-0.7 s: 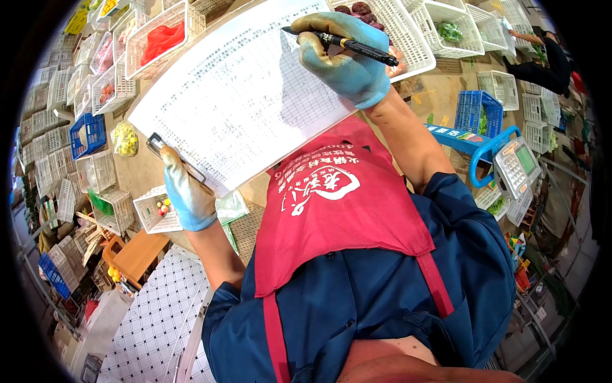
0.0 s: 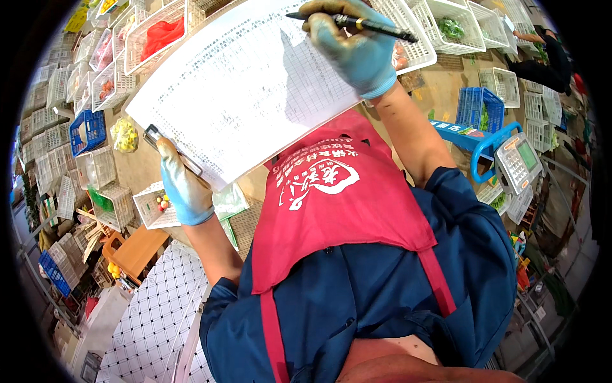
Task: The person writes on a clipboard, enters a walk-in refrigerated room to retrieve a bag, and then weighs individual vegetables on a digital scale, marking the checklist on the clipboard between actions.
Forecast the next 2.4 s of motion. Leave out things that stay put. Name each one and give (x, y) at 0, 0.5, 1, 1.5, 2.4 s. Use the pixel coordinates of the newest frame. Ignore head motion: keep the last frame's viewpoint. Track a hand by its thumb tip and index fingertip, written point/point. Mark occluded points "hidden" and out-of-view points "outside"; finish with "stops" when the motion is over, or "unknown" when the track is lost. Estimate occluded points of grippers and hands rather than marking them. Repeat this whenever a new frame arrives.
clipboard with checklist sheets: (244, 91) (252, 83) (258, 87) (259, 88) (264, 82)
black pen: (354, 23) (413, 36) (392, 47) stops
left hand: (160, 143)/(175, 116) (161, 130)/(174, 107) (172, 115)/(186, 93) (182, 120)/(191, 102) (182, 124)/(189, 108)
right hand: (316, 19)/(308, 11) (388, 8)/outside (366, 31)/(354, 26) (366, 35)/(358, 26) (365, 31)/(361, 29)

